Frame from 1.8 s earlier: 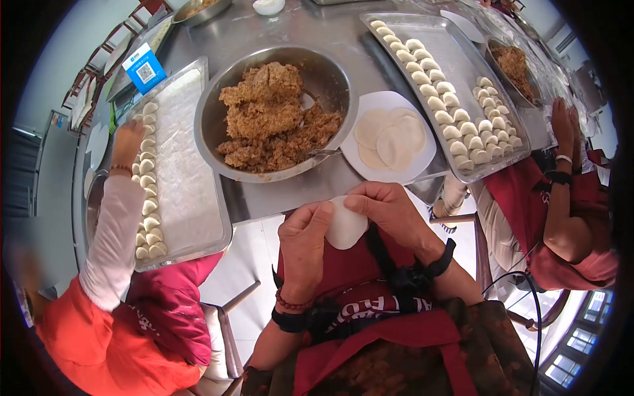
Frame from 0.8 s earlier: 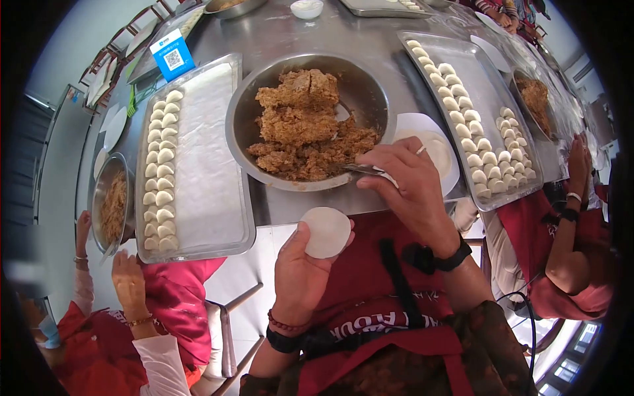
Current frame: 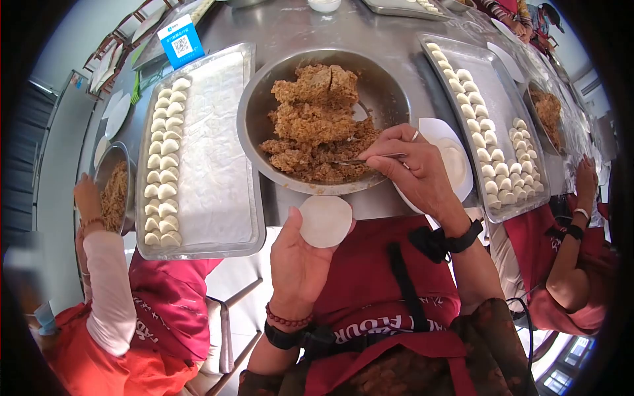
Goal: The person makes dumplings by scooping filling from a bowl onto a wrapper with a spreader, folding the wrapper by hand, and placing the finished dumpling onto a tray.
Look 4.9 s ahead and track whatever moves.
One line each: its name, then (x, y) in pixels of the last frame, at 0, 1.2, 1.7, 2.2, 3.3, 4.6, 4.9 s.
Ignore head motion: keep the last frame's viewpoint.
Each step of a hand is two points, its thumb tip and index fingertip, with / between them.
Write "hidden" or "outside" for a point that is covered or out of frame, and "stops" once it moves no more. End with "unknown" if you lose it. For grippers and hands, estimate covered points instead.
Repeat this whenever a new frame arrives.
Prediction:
round white dumpling wrapper: (325, 221) (314, 215) (310, 224) (313, 227) (330, 232) (369, 248) (371, 250)
flat metal filling spreader: (365, 160) (330, 218) (346, 235) (345, 254) (379, 179) stops
left hand: (289, 209)/(319, 192) (272, 204)/(307, 184) (270, 215)/(304, 200) (272, 219)/(305, 207) (286, 221)/(326, 206) (382, 255)/(376, 226) (379, 253)/(377, 227)
right hand: (373, 161)/(368, 154) (366, 255)/(355, 246) (379, 270)/(375, 260) (380, 284)/(377, 272) (379, 189)/(381, 170) (386, 247)/(382, 238) (385, 249)/(379, 233)

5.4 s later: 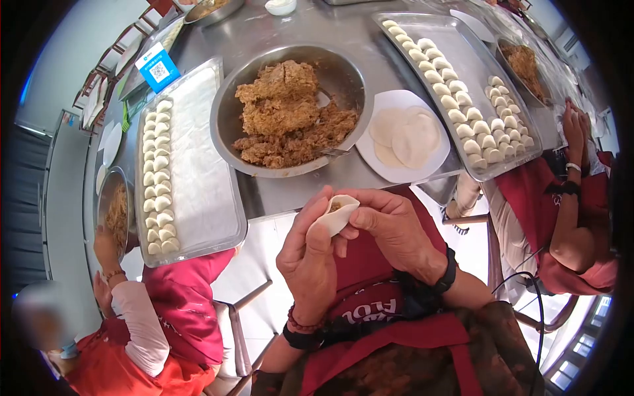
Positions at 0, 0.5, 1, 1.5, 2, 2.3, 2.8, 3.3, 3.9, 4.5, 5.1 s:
round white dumpling wrapper: (337, 214) (335, 221) (336, 230) (339, 237) (347, 240) (348, 244) (334, 241) (337, 249) (330, 241) (340, 240) (347, 237)
left hand: (316, 228)/(322, 196) (329, 230)/(328, 198) (351, 236)/(339, 205) (353, 239)/(335, 200) (344, 242)/(348, 209) (322, 236)/(348, 207) (291, 220)/(346, 216) (297, 215)/(354, 220) (301, 214)/(354, 213) (308, 214)/(355, 210) (324, 218)/(353, 212)
right hand: (353, 215)/(335, 196) (357, 209)/(347, 197) (356, 220)/(354, 213) (358, 223)/(352, 219) (354, 235)/(351, 227) (352, 244)/(344, 238) (351, 240)/(348, 229) (348, 245)/(343, 237) (345, 241)/(339, 228) (346, 236)/(343, 230) (345, 241)/(341, 224)

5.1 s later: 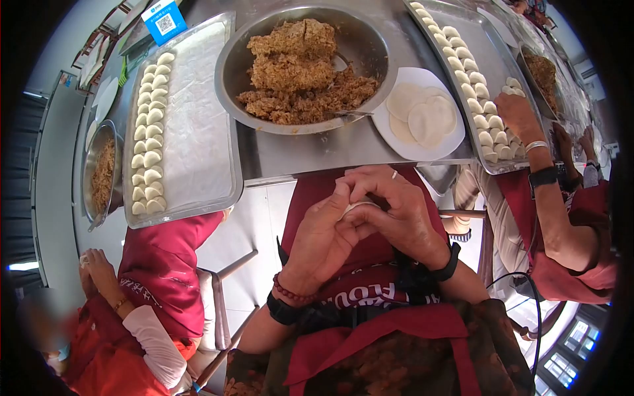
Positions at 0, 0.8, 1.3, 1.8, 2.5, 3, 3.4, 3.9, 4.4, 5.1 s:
left hand: (334, 184)/(365, 182) (330, 186)/(363, 185) (318, 181)/(369, 182) (311, 182)/(370, 182) (305, 183)/(367, 179) (302, 182)/(359, 174) (307, 182)/(360, 176) (311, 183)/(357, 171) (315, 185)/(351, 168) (319, 181)/(361, 173)
right hand: (354, 212)/(353, 192) (355, 205)/(351, 198) (358, 210)/(349, 196) (355, 216)/(346, 206) (360, 211)/(350, 202) (360, 204)/(350, 192) (361, 201)/(354, 192) (363, 200)/(354, 183) (361, 206)/(354, 172) (361, 213)/(354, 206)

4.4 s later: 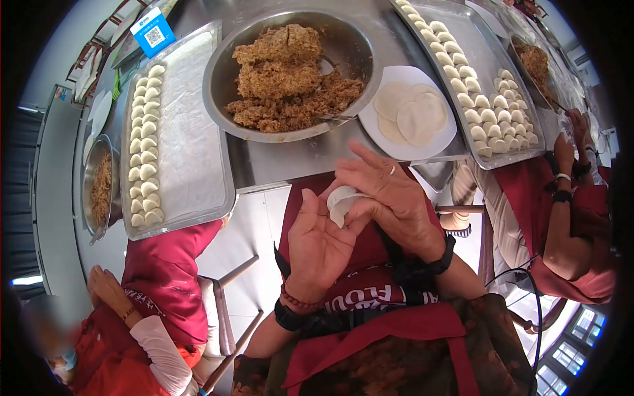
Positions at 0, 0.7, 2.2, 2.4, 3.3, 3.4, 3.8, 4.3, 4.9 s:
round white dumpling wrapper: (343, 203) (343, 210) (350, 198) (357, 182) (457, 25) (459, 23) (436, 19) (426, 20) (430, 18)
left hand: (303, 191)/(339, 173) (306, 188)/(349, 177) (313, 178)/(363, 184) (309, 160)/(366, 167) (340, 135)/(349, 137) (340, 140)/(347, 140) (325, 154)/(329, 153) (320, 177)/(313, 165) (340, 137)/(345, 140)
right hand: (349, 211)/(340, 178) (350, 217)/(343, 211) (364, 208)/(354, 202) (372, 193)/(361, 188) (454, 18)/(447, 16) (455, 15)/(450, 14) (434, 13)/(430, 12) (426, 18)/(420, 16) (434, 34)/(427, 30)

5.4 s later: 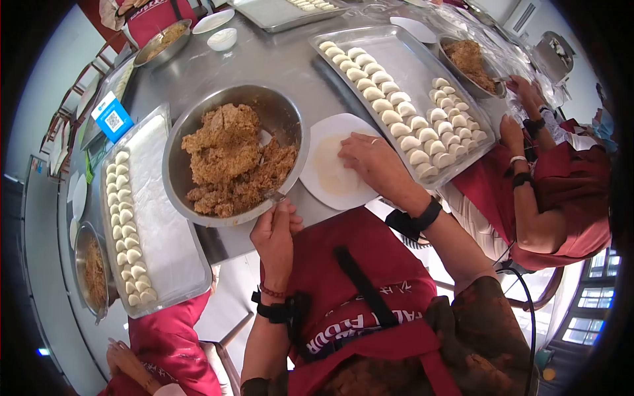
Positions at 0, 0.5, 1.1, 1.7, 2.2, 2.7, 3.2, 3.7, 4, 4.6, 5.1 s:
flat metal filling spreader: (276, 197) (276, 197) (276, 197) (276, 197) (276, 198) (253, 172) (268, 187) (262, 188) (269, 174) (275, 186) (254, 236)
round white dumpling wrapper: (352, 158) (360, 156) (362, 153) (300, 241) (268, 257) (257, 250) (249, 243) (243, 244) (252, 242) (253, 239) (247, 240)
left hand: (282, 205)/(288, 201) (297, 228)/(309, 225) (301, 230)/(317, 227) (293, 240)/(300, 223) (252, 254)/(263, 239) (239, 250)/(247, 233) (222, 239)/(236, 219) (214, 240)/(229, 219) (223, 237)/(237, 215) (213, 234)/(231, 210) (210, 235)/(232, 212)
right hand: (347, 166)/(346, 156) (349, 187)/(352, 175) (363, 163)/(360, 164) (339, 199)/(329, 193) (274, 212)/(271, 191) (266, 174)/(262, 170) (273, 184)/(269, 180) (271, 183)/(265, 181) (277, 168)/(273, 167) (291, 170)/(283, 169) (294, 260)/(284, 251)

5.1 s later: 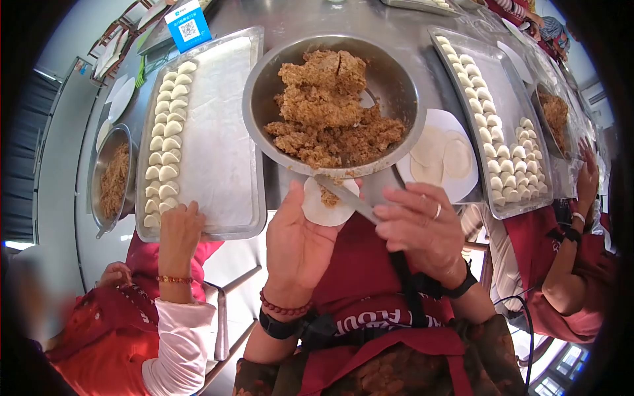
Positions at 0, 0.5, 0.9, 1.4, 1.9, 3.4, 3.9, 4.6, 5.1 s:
flat metal filling spreader: (349, 199) (398, 159) (386, 149) (386, 177) (364, 225) (396, 162) (401, 159) stops
round white dumpling wrapper: (329, 200) (332, 202) (338, 200) (336, 202) (333, 206) (353, 219) (373, 226) (393, 237) (382, 233)
left hand: (294, 181)/(327, 163) (293, 184)/(326, 168) (302, 177)/(335, 161) (293, 184)/(330, 167) (290, 189)/(329, 176) (309, 200)/(350, 190) (322, 203)/(358, 198) (369, 220)/(393, 208) (395, 236)/(392, 214)
right hand: (386, 240)/(383, 228) (427, 174)/(420, 162) (411, 141)/(402, 144) (434, 178)/(416, 171) (391, 267)/(389, 253) (397, 166)/(394, 155) (399, 254)/(404, 227) (403, 252)/(405, 244) (398, 230)/(395, 223)

